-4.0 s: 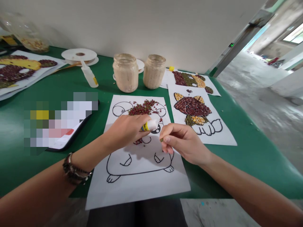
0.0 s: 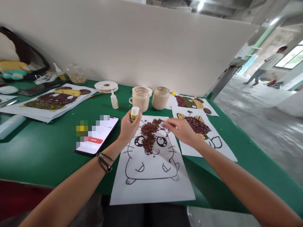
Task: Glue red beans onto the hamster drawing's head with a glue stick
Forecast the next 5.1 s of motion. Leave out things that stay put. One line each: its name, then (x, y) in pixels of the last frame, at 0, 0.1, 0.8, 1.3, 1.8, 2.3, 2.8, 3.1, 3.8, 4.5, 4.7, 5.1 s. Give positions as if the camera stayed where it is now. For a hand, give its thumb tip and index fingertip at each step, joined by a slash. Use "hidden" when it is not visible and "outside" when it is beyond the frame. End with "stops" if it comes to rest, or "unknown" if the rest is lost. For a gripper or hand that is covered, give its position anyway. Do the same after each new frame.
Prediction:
yellow glue stick: (134, 115) (133, 114) (126, 111) (128, 111) (132, 114) (135, 116) (141, 121) (144, 123) (156, 138) stops
glass jar with handle: (141, 99) (141, 99) (148, 108) (148, 110) (145, 102) stops
left hand: (141, 113)/(138, 117) (141, 113)/(138, 117) (134, 108)/(131, 113) (135, 109)/(132, 113) (139, 113)/(137, 117) (141, 115)/(138, 120) (147, 121)/(144, 124) (151, 124)/(147, 127) (158, 141)/(157, 141) (160, 143)/(158, 143) stops
right hand: (163, 124)/(161, 128) (154, 110)/(152, 100) (152, 116)/(151, 118) (152, 119)/(153, 118) (146, 107)/(147, 94) (150, 117)/(148, 119) (156, 139)/(152, 139) (158, 137)/(155, 138) (168, 136)/(164, 135) (167, 138)/(166, 140) (168, 138)/(166, 139) (170, 137)/(165, 138)

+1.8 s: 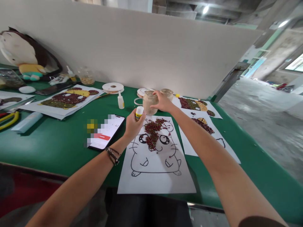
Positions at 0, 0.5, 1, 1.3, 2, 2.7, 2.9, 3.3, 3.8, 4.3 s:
yellow glue stick: (139, 113) (141, 115) (147, 120) (149, 122) (160, 137) stops
left hand: (145, 113)/(143, 116) (147, 115)/(144, 119) (153, 120)/(149, 123) (156, 123)/(152, 126) (163, 140)/(162, 139) (164, 142)/(162, 142) (163, 142)/(161, 142) (162, 142)/(161, 142) (161, 138)/(161, 136) (161, 140)/(161, 138)
right hand: (151, 107)/(152, 95) (155, 117)/(153, 119) (160, 138)/(156, 138) (162, 136)/(159, 137) (172, 134)/(169, 133) (172, 136)/(170, 138) (172, 136)/(170, 138) (174, 136)/(169, 137) (175, 133)/(172, 134) (174, 136)/(168, 137)

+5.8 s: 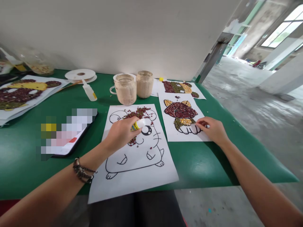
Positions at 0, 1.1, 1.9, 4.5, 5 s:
yellow glue stick: (136, 126) (136, 126) (128, 117) (113, 109) (113, 109)
left hand: (140, 127)/(137, 125) (140, 127)/(137, 125) (133, 119)/(130, 119) unknown
right hand: (196, 123)/(196, 125) (207, 123)/(203, 125) (147, 114)/(145, 116) (148, 110)/(150, 115) (148, 111)/(149, 114)

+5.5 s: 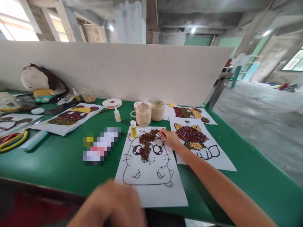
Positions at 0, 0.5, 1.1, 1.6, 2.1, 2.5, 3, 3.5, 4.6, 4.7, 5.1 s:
yellow glue stick: (134, 129) (145, 123) (165, 137) (166, 139) (165, 139) (166, 141) (167, 141) (169, 142) stops
left hand: (137, 195)/(148, 167) (149, 129)/(148, 129) (165, 149)/(163, 150) (169, 154)/(167, 155) (169, 155)/(167, 155) (170, 156)/(168, 156) (171, 155)/(168, 154) (172, 157)/(169, 157) (173, 160)/(168, 160) stops
right hand: (160, 133)/(160, 136) (159, 129)/(155, 124) (162, 135)/(160, 134) (167, 138)/(165, 134) (166, 136)/(164, 136) (167, 137)/(166, 135) (164, 138)/(167, 135) (166, 138)/(165, 135) (178, 130)/(171, 129) (179, 129)/(173, 128) (178, 130)/(171, 127)

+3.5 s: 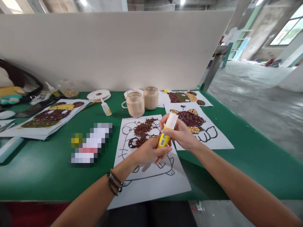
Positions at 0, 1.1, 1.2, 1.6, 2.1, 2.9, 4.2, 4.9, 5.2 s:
yellow glue stick: (167, 132) (167, 132) (167, 132) (167, 132) (167, 133) (166, 120) (164, 121) (164, 122) (166, 123)
left hand: (171, 148)/(168, 147) (173, 150)/(167, 150) (172, 150)/(167, 151) (172, 150)/(167, 150) (172, 150)/(167, 150) (161, 129)/(156, 128) (157, 126)/(157, 129) (153, 123)/(157, 133) (161, 131)/(159, 135)
right hand: (163, 128)/(162, 124) (177, 116)/(168, 117) (178, 115)/(170, 115) (176, 117)/(168, 114) (172, 124)/(163, 114) (173, 115)/(170, 112) (171, 116)/(169, 114) (170, 116)/(169, 115) (170, 116)/(173, 105)

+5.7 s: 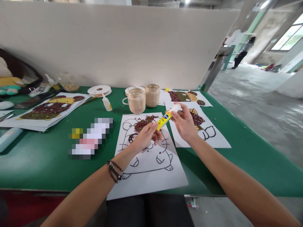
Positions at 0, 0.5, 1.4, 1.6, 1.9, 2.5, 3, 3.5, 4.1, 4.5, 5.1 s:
left hand: (158, 123)/(159, 130) (163, 129)/(158, 128) (161, 126)/(160, 133) (158, 122)/(161, 135) (159, 123)/(160, 135) (159, 123)/(159, 132) (161, 126)/(159, 133) (162, 129)/(156, 127) (161, 124)/(155, 133) (163, 130)/(156, 133) (166, 134)/(159, 136)

